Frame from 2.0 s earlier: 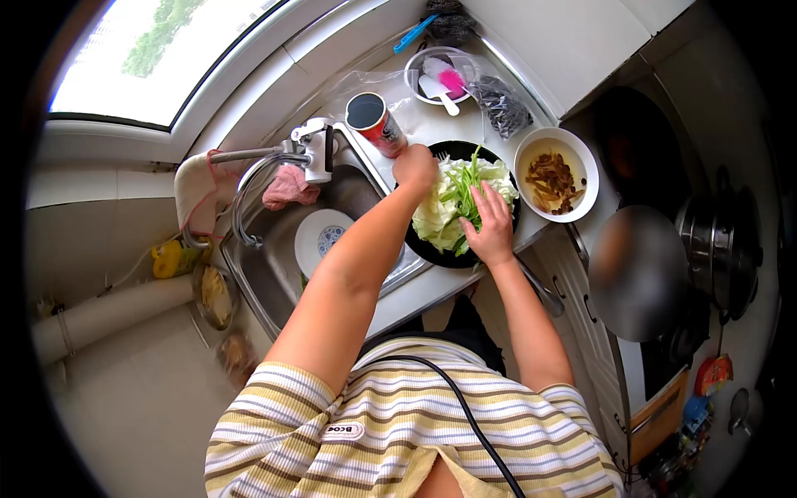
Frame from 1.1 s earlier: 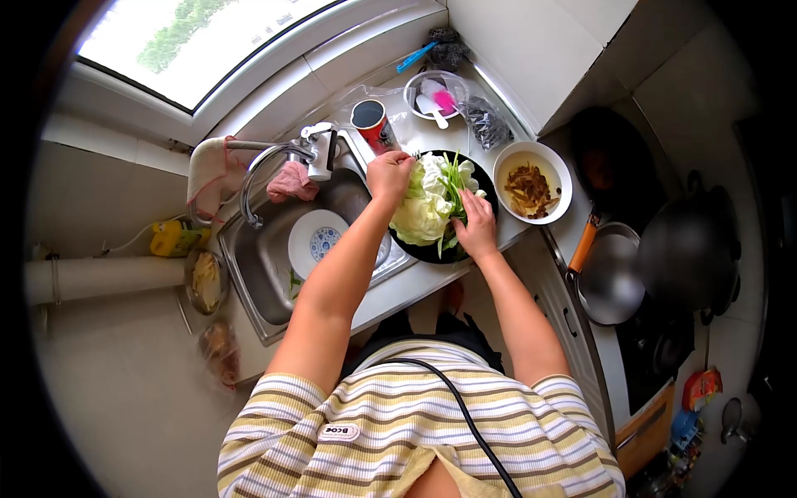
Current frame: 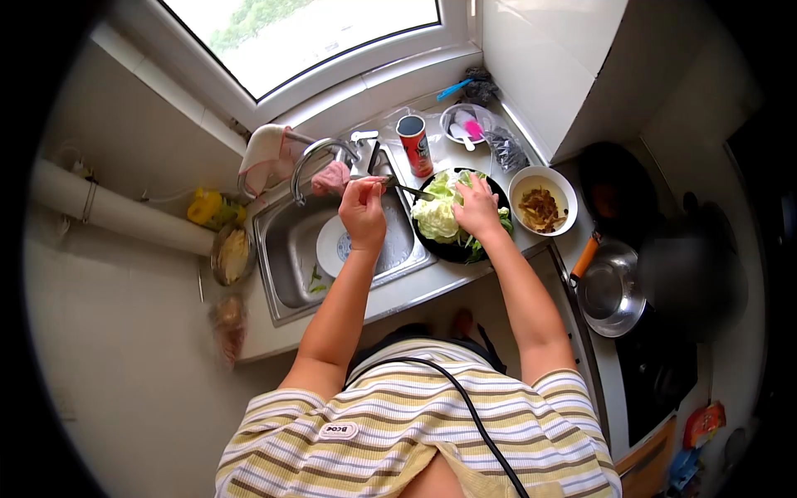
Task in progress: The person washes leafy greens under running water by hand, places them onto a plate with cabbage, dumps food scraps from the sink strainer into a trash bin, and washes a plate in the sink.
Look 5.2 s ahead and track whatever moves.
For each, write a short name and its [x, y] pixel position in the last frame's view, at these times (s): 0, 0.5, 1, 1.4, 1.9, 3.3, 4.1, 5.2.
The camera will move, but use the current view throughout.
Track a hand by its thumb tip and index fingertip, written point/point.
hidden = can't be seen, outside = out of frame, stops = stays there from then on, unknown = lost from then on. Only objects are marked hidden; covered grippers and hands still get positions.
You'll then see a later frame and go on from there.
metal fork: [403, 188] [550, 322] outside outside outside hidden hidden hidden
left hand: [378, 183]/[376, 186] [476, 287]/[489, 256] [593, 491]/[595, 490] outside outside outside outside outside/[569, 491]
right hand: [455, 205]/[460, 178] [547, 316]/[545, 315] outside outside outside outside [669, 482]/[672, 480] [629, 456]/[623, 461]

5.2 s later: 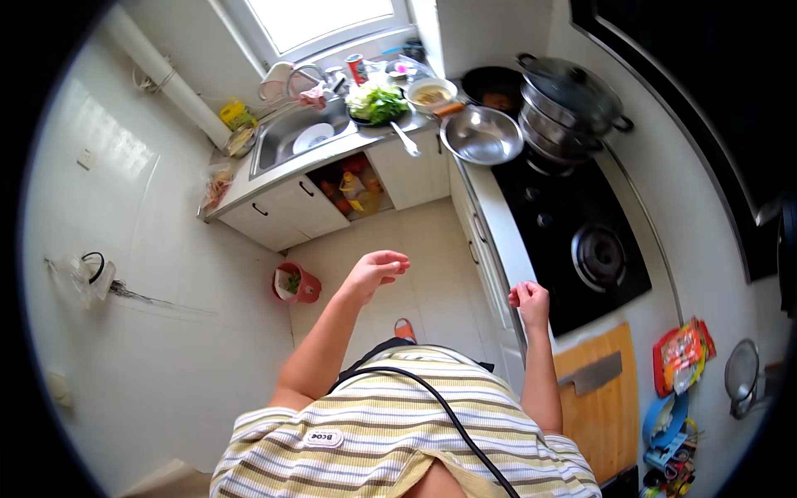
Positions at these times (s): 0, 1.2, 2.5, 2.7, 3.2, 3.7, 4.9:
white bowl with blue floral pattern: [314, 139] [314, 139] [341, 147] [322, 135] stops
green vegetable scraps: hidden [272, 138] [298, 144] [296, 146] [297, 146] [302, 148] [306, 153]
left hand: [400, 264]/[405, 259] [270, 150]/[271, 150] [300, 149]/[303, 144] [280, 156]/[279, 151] [286, 152]/[287, 149] [300, 155]/[300, 155] [292, 156]/[291, 156]
right hand: [520, 282]/[514, 293] [325, 119]/[326, 123] [347, 141]/[349, 142] [322, 129]/[324, 130] [297, 151]/[296, 149] [299, 152]/[298, 150] [301, 157]/[303, 156]

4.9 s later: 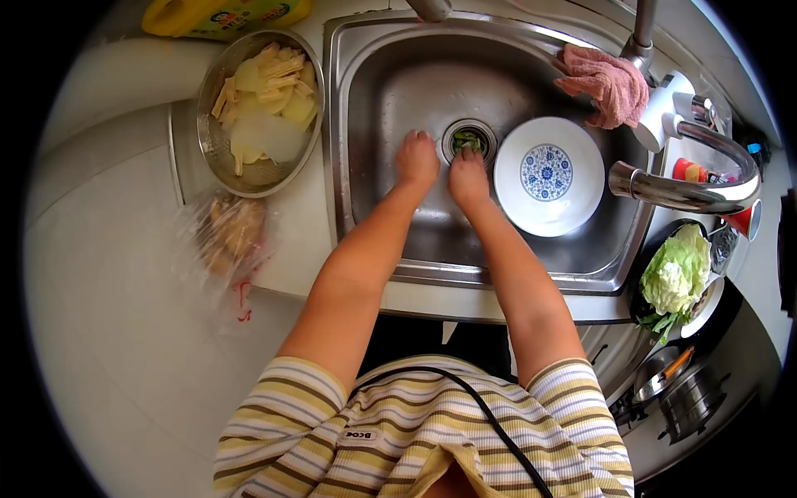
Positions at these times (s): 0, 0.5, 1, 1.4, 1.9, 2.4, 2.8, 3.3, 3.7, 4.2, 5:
metal sink strainer basket: [470, 143] [470, 143] [468, 143] [467, 146] [437, 164] [341, 318] [360, 265] [370, 257] [367, 261] [383, 299] [466, 139]
green vegetable scraps: [467, 142] [470, 147] [469, 141] [467, 141] [432, 154] [345, 308] [361, 265] [368, 259] stops
left hand: [431, 144]/[427, 143] [449, 156]/[454, 149] [405, 217]/[410, 207] [391, 271]/[396, 258] [371, 357]/[369, 347] [351, 350]/[349, 344] [358, 311]/[355, 304] [356, 294]/[359, 289] [354, 302]/[357, 297] [355, 340]/[357, 334] [429, 362]/[430, 353]
right hand: [458, 167]/[461, 157] [465, 176]/[469, 167] [458, 168]/[462, 167] [463, 172]/[464, 172] [441, 194]/[439, 189] [341, 343]/[334, 345] [361, 278]/[348, 275] [372, 274]/[357, 270] [360, 283]/[350, 268] [360, 357]/[352, 316] [513, 177]/[510, 170]

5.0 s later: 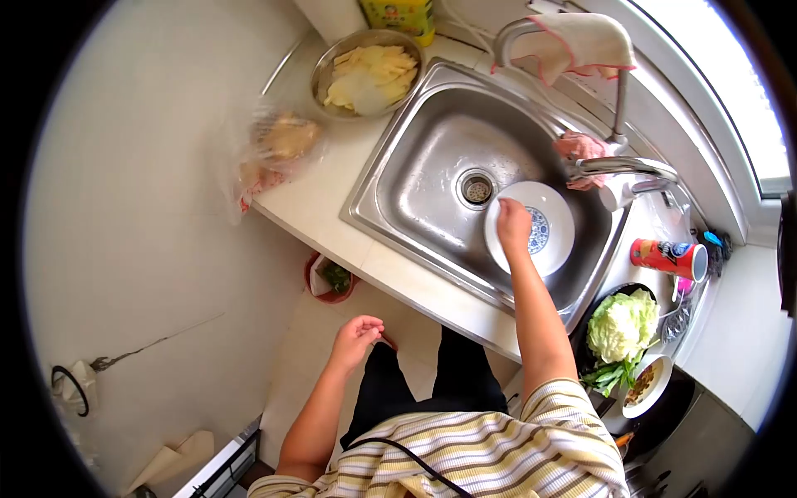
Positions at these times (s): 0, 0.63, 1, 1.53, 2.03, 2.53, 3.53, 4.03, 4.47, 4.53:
white bowl with blue floral pattern: [530, 229] [530, 229] [530, 229] [530, 226] [504, 204] [488, 194] [552, 196] [540, 177] [481, 172] [487, 177]
chrome faucet handle: [667, 193] [667, 193] [667, 193] [667, 193] [667, 193] [667, 193] [656, 178] [658, 184] [666, 190] [666, 190]
left hand: [377, 330]/[381, 324] [471, 214]/[480, 195] [474, 200]/[478, 196] [488, 203]/[488, 209] [464, 205]/[462, 207] [446, 183]/[451, 175] [508, 179]/[544, 159] [495, 179]/[521, 148] [449, 176]/[450, 147] [454, 179]/[457, 148]
right hand: [504, 204]/[502, 200] [544, 221]/[532, 217] [533, 212]/[511, 208] [551, 257]/[558, 260] [531, 227]/[534, 220] [514, 224]/[512, 221] [655, 190]/[669, 185] [620, 211]/[625, 200] [560, 183]/[554, 179] [580, 193]/[576, 189]

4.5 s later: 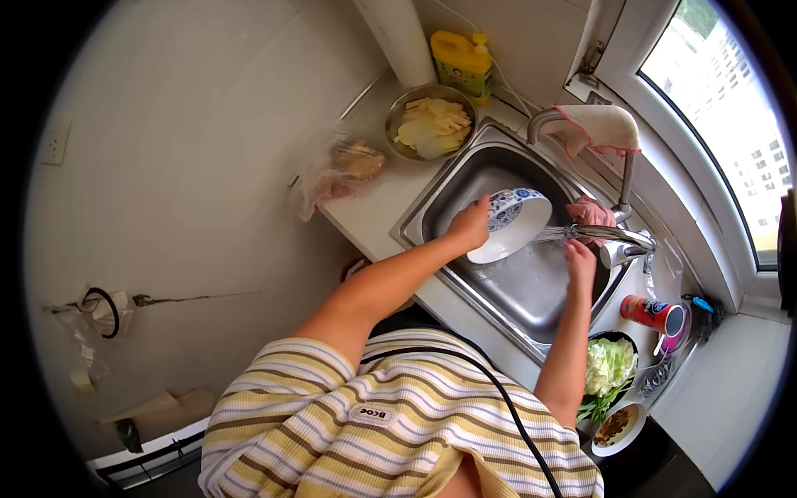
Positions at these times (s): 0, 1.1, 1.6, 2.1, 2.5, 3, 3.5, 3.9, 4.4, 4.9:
white bowl with blue floral pattern: [509, 224] [516, 266] [493, 248] [398, 223] [390, 208] [383, 201] [343, 202] stops
clear plastic bag of food with red print: [341, 171] [341, 171] [341, 171] [349, 166] [336, 155] [343, 148] [325, 156] [334, 155] [272, 169] [257, 361]
left hand: [484, 221]/[491, 199] [475, 251]/[500, 242] [450, 216]/[473, 180] [313, 180]/[307, 159] [287, 144]/[284, 142] [294, 118]/[291, 121] [267, 153]/[275, 143] [290, 180]/[289, 173] [227, 194]/[231, 195] [241, 398]/[247, 403]
right hand: [582, 248]/[581, 244] [551, 279]/[556, 260] [529, 280]/[531, 272] [420, 255]/[422, 255] [407, 243]/[407, 243] [391, 235]/[392, 238] [278, 159]/[279, 152] [283, 144]/[282, 139] [212, 141]/[213, 135] [195, 352]/[193, 355]

